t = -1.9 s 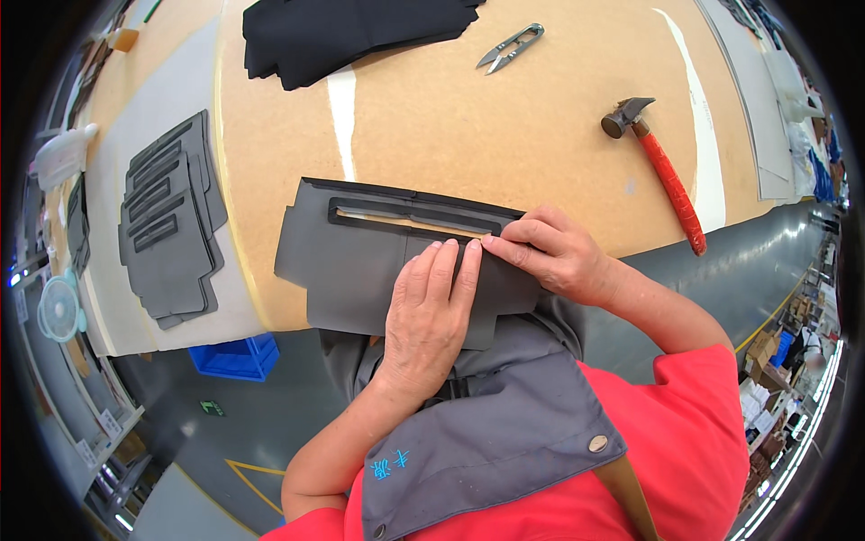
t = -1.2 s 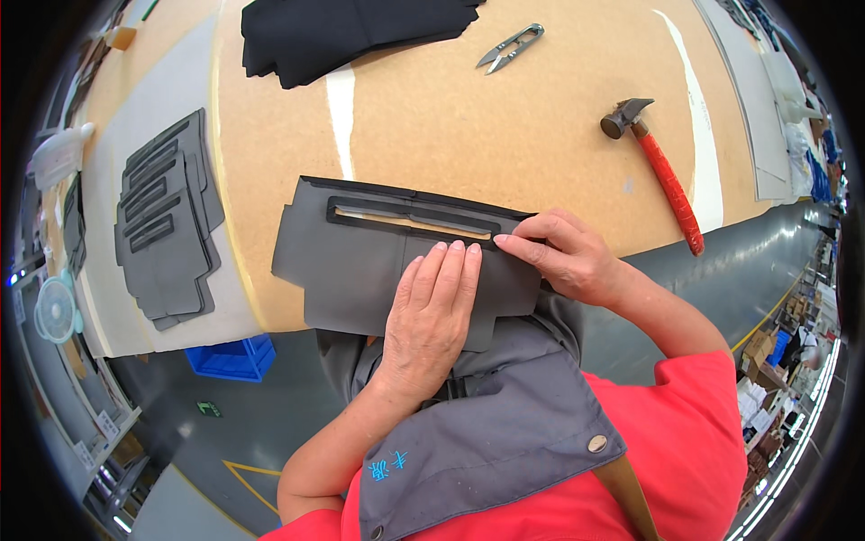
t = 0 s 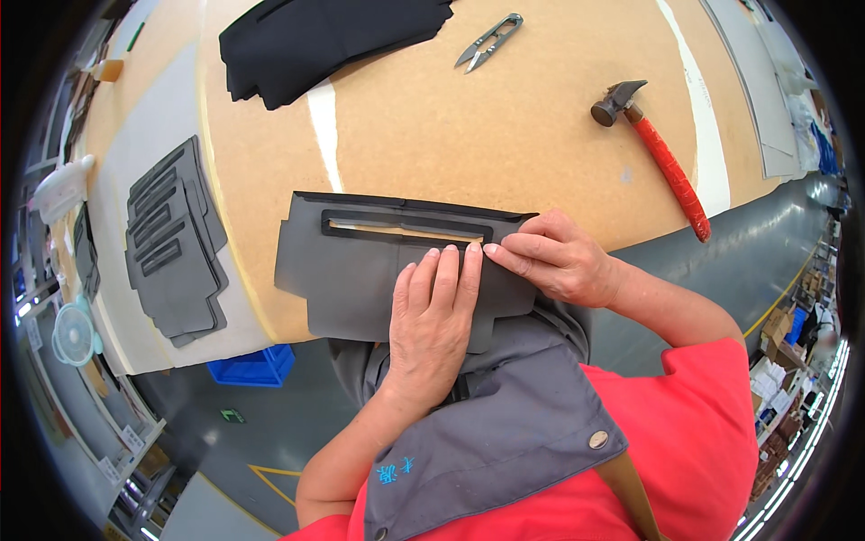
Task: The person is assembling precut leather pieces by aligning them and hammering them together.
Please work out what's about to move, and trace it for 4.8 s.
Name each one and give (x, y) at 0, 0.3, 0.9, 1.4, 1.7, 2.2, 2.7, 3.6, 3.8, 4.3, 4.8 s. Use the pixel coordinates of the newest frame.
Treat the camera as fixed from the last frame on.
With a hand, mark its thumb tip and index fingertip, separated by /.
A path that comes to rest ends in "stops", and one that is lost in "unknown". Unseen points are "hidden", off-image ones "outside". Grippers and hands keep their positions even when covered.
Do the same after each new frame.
gray and black slotted leather panel: (396, 268) (393, 263) (392, 264) (392, 264) (390, 261) (332, 252) (375, 189) (391, 184) stops
left hand: (455, 299)/(471, 249) (431, 297)/(456, 258) (382, 283)/(404, 235) (387, 284)/(398, 240) (381, 285)/(393, 239) (323, 239)/(353, 219) (308, 214)/(318, 190) (329, 265)/(318, 268) (328, 266)/(319, 268) (331, 264)/(318, 272) (323, 281)/(317, 270)
right hand: (528, 271)/(495, 249) (521, 250)/(491, 240) (463, 246)/(429, 236) (455, 247)/(416, 236) (463, 256)/(416, 239) (369, 186)/(340, 173) (390, 237)/(384, 227) (376, 254)/(342, 257) (388, 258)/(341, 263) (384, 265)/(343, 258) (379, 267)/(342, 258)

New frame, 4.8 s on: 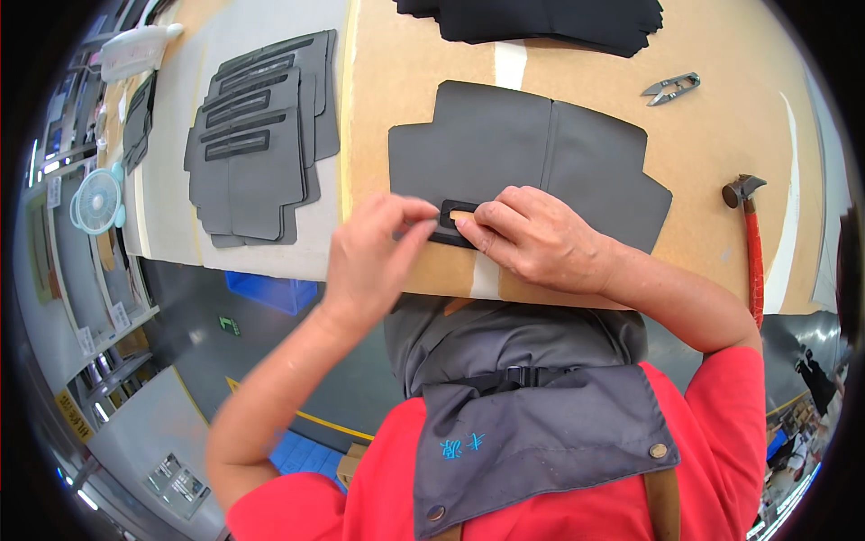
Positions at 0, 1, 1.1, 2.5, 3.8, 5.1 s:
left hand: (430, 234)/(426, 221) (452, 267)/(468, 228) (452, 267)/(466, 229) (454, 272)/(478, 234) (474, 286)/(501, 255) (472, 290)/(501, 260)
right hand: (496, 243)/(465, 220) (522, 249)/(502, 230) (524, 251)/(504, 232) (538, 254)/(512, 237) (553, 274)/(528, 248) (549, 272)/(530, 254)

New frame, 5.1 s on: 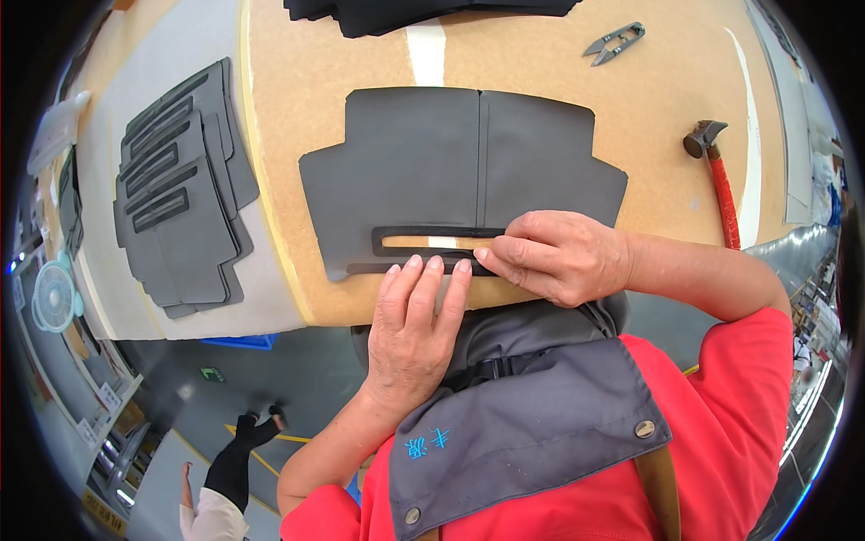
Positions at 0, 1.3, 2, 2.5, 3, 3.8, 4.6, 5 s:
left hand: (437, 300)/(460, 263) (439, 297)/(467, 255) (421, 296)/(477, 255) (450, 300)/(480, 257) (472, 300)/(488, 255) (491, 300)/(507, 259) (495, 304)/(527, 264) (504, 305)/(525, 264)
right hand: (513, 264)/(489, 251) (518, 263)/(492, 250) (528, 264)/(501, 247) (537, 263)/(510, 249) (542, 264)/(518, 252) (557, 266)/(536, 254) (571, 267)/(551, 257) (573, 268)/(554, 256)

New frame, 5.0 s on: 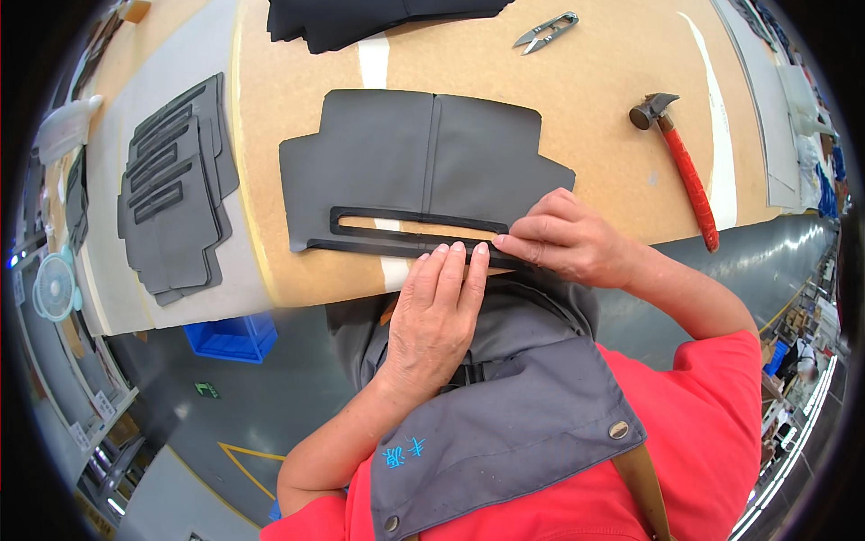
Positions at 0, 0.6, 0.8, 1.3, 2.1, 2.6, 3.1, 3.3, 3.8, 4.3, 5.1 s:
gray and black slotted leather panel: (427, 173) (428, 173) (425, 176) (426, 179) (442, 160) stops
left hand: (462, 293)/(479, 248) (457, 290)/(484, 244) (457, 291)/(487, 246) (443, 296)/(486, 256) (390, 268)/(404, 225) (391, 277)/(415, 231) (391, 280)/(424, 232) (394, 280)/(429, 232) (394, 286)/(427, 237) (393, 285)/(428, 236) (385, 284)/(421, 238)
right hand: (531, 254)/(506, 239) (536, 249)/(510, 237) (532, 248)/(508, 238) (529, 255)/(507, 241) (468, 227)/(432, 217) (485, 243)/(439, 220) (486, 246)/(443, 225) (490, 246)/(445, 224) (495, 251)/(447, 225) (494, 251)/(452, 226) (488, 243)/(450, 223)

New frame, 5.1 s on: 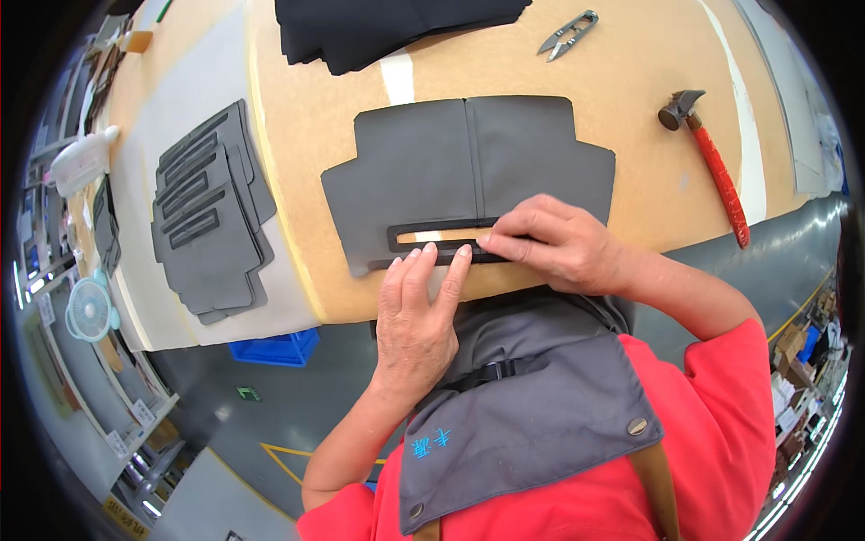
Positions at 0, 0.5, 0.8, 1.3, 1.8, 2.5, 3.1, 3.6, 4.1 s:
gray and black slotted leather panel: (473, 177) (471, 178) (466, 179) (473, 176) (473, 164) stops
red-handled hammer: (712, 160) (712, 160) (712, 160) (717, 157) (628, 230) (588, 255) (581, 261) (597, 255) (725, 163)
left hand: (428, 296)/(460, 252) (428, 287)/(456, 244) (427, 288)/(459, 247) (445, 284)/(459, 253) (471, 273)/(473, 240) (479, 272)/(479, 239) (476, 273)/(477, 241) (474, 272)/(473, 238) (489, 273)/(493, 235)
right hand: (526, 253)/(488, 237) (499, 247)/(489, 235) (497, 242)/(488, 229) (700, 131)/(720, 125) (601, 236)/(606, 186) (567, 251)/(544, 196) (560, 260)/(526, 215) (561, 251)/(529, 205) (705, 124)/(706, 100)

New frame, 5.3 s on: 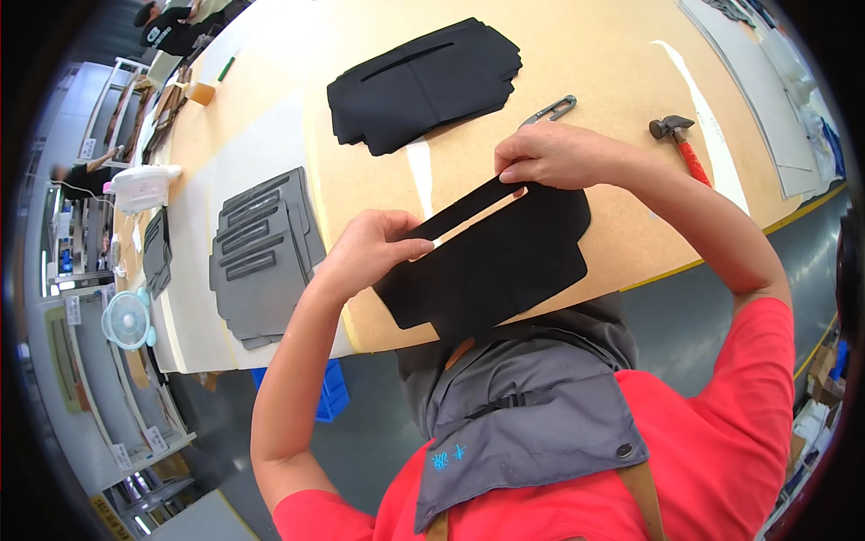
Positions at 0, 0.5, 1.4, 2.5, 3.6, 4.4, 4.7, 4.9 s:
gray and black slotted leather panel: (489, 257) (498, 265) (490, 268) (493, 258) (422, 88) stops
gray and black slotted leather panel: (257, 288) (257, 288) (257, 288) (257, 288) (261, 290) (434, 258) (470, 253) (475, 258)
left hand: (427, 247)/(422, 249) (456, 231)/(450, 229) (458, 226)/(454, 229) (406, 247)/(400, 226) (416, 269)/(413, 260) (432, 275)/(414, 248) (457, 275)/(439, 236) (446, 262)/(426, 222)
right hand: (507, 180)/(513, 180) (474, 217)/(474, 204) (475, 215)/(478, 208) (527, 185)/(528, 174) (299, 230)/(301, 216) (544, 196)/(551, 190) (466, 202)/(474, 191) (441, 202)/(446, 194)

